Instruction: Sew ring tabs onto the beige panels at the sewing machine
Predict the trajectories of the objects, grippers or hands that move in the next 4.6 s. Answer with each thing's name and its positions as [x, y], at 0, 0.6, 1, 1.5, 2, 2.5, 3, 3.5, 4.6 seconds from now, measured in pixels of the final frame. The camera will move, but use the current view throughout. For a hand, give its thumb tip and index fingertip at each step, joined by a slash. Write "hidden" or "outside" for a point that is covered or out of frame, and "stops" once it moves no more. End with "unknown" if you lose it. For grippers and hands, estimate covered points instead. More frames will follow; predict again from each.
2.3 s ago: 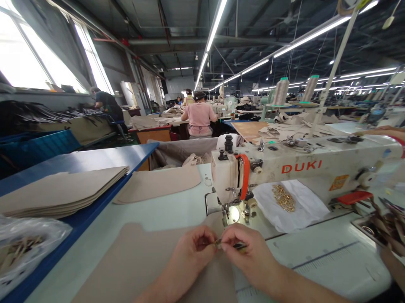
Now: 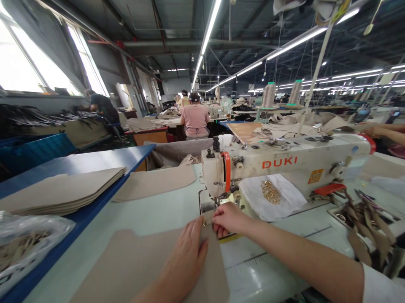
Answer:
beige fabric panel: [152, 268] [152, 268] [155, 267] [158, 264] [159, 265] [159, 262] stops
left hand: [203, 240]/[207, 220] [210, 222]/[213, 230] [210, 223]/[213, 231] [209, 221]/[213, 228] stops
right hand: [210, 223]/[212, 226] [209, 224]/[214, 225] [216, 220]/[215, 225] [219, 227]/[221, 231] [230, 240]/[225, 237] [217, 244]/[217, 244] stops

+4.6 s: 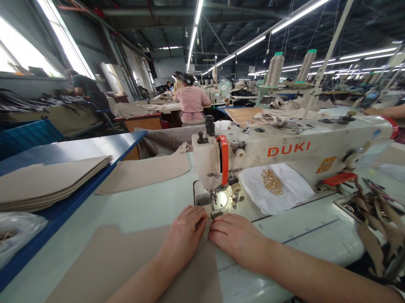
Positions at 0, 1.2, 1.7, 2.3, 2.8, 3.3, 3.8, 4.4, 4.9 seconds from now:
beige fabric panel: [143, 264] [142, 266] [141, 268] [142, 266] [159, 239] [162, 227] [163, 227] [160, 239] [160, 231]
beige tab with gold ring: [209, 218] [209, 217] [209, 217] [209, 217] [215, 203] [215, 199] stops
left hand: [206, 216]/[211, 223] [206, 217]/[210, 224] [206, 218]/[210, 223] [206, 223]/[214, 224] [214, 206]/[219, 208] [214, 202]/[218, 203] [212, 201]/[217, 201] [209, 211]/[217, 203] [210, 210]/[215, 203]
right hand: [212, 244]/[211, 241] [211, 236]/[210, 234] [212, 236]/[210, 232] [213, 234]/[212, 231] [219, 219]/[217, 218] [221, 214]/[218, 212] [219, 213]/[218, 212] [219, 224]/[218, 222] [218, 222]/[219, 221]

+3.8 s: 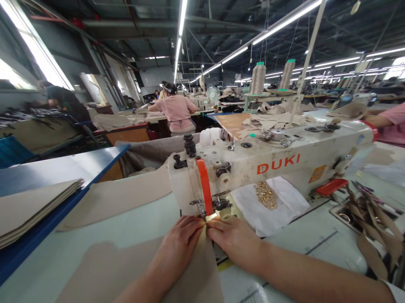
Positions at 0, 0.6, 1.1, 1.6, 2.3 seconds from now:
beige fabric panel: [140, 273] [137, 291] [137, 279] [139, 276] [137, 278]
left hand: [202, 227]/[208, 226] [200, 240]/[208, 227] [200, 238]/[206, 228] [199, 235]/[205, 223] [200, 234]/[205, 223]
right hand: [212, 240]/[210, 239] [212, 255]/[211, 253] [210, 253]/[211, 251] [211, 250]/[210, 247] [210, 249]/[209, 247]

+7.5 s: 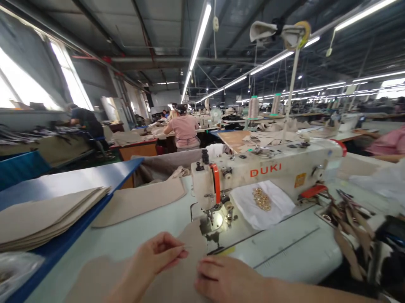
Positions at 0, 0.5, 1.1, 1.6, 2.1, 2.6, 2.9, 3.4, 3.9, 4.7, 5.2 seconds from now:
small beige fabric tab: [182, 251] [201, 234] [201, 230] [198, 233] [202, 237] [203, 236] [205, 235] [205, 236] [203, 238] [199, 239] [201, 245]
small gold ring: hidden hidden hidden hidden [235, 228] [212, 235] [211, 234] [211, 232] [208, 235] [203, 237] [202, 242]
left hand: [184, 245]/[174, 248] [203, 235]/[200, 234] [203, 234]/[200, 231] [200, 236]/[197, 233] [203, 239]/[199, 241] [205, 240]/[198, 242] [206, 239]/[198, 243] [205, 238]/[198, 241] [204, 237]/[198, 240] [205, 237]/[203, 237] [199, 249]/[200, 250]
right hand: [205, 300]/[197, 286] [259, 195]/[256, 199] [256, 199]/[255, 204] [256, 198]/[252, 201] [235, 225]/[237, 225] [212, 240]/[212, 236] [211, 239]/[213, 233] [209, 232]/[213, 231] [210, 231]/[210, 233] [201, 237]/[205, 237] [204, 256]/[205, 246]

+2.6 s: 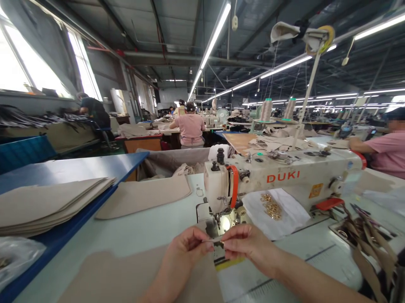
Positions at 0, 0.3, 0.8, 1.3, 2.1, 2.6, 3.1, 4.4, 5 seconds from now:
beige fabric panel: [140, 276] [140, 276] [140, 276] [140, 276] [140, 276] [140, 276] [140, 276] [143, 276] [151, 293]
small beige fabric tab: [213, 241] [216, 240] [215, 241] [214, 243] [208, 244] [209, 249] [214, 245] [219, 238] [214, 243]
small gold ring: [222, 240] [222, 239] [221, 237] [219, 240] [213, 242] [211, 247] [214, 242] [212, 238] [209, 245]
left hand: [215, 245]/[207, 246] [217, 245]/[208, 247] [217, 243]/[207, 245] [215, 243]/[207, 245] [216, 242]/[213, 241] [206, 254]/[208, 255] [214, 251]/[207, 251] [195, 247]/[201, 235] [209, 259]/[209, 244]
right hand: [224, 246]/[222, 241] [222, 245]/[223, 238] [221, 237]/[223, 236] [222, 237]/[220, 238] [211, 242]/[214, 242] [213, 263]/[214, 251] [221, 246]/[221, 251] [227, 240]/[225, 245] [213, 246]/[218, 249]

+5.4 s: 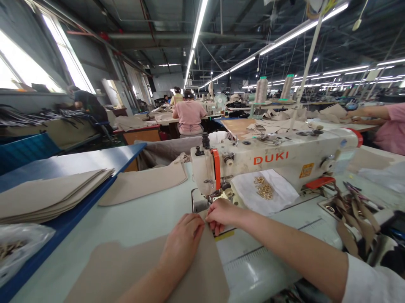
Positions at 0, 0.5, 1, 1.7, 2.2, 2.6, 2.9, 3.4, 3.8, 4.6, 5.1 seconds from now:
beige fabric panel: [151, 271] [150, 276] [149, 273] [151, 272] [149, 268] [148, 263] [146, 260] [148, 257] [149, 254] [147, 257] [146, 260]
right hand: [206, 223]/[208, 224] [208, 218]/[209, 225] [216, 226]/[213, 230] [215, 228]/[214, 230] [220, 244]/[217, 242] [211, 250]/[214, 250] [208, 254]/[211, 253] [209, 254]/[212, 254] [209, 253]/[212, 253] [210, 246]/[211, 243] [209, 240]/[208, 235]

